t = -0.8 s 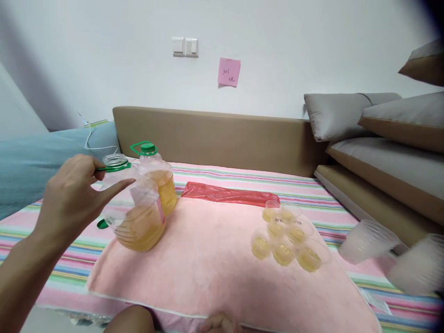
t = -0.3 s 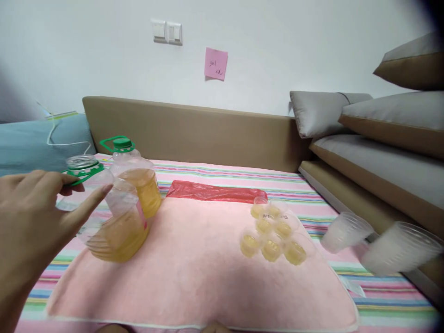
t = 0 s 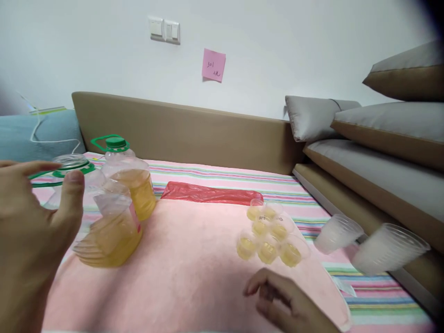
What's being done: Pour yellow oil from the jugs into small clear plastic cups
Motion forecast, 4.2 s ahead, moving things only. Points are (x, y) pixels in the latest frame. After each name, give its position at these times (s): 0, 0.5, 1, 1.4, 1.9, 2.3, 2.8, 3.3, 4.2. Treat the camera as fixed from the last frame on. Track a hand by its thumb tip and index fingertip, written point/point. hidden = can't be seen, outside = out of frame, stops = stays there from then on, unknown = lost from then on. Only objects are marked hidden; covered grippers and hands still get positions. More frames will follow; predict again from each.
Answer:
small clear plastic cup of oil: (247, 245) (246, 243) (244, 244) (244, 243) (240, 209) stops
right hand: (252, 298)/(246, 296) (252, 256)/(255, 236) (247, 249)/(257, 239) (248, 244)/(256, 235) (240, 207)/(249, 201) (237, 207)/(245, 200) (237, 209)/(245, 201) stops

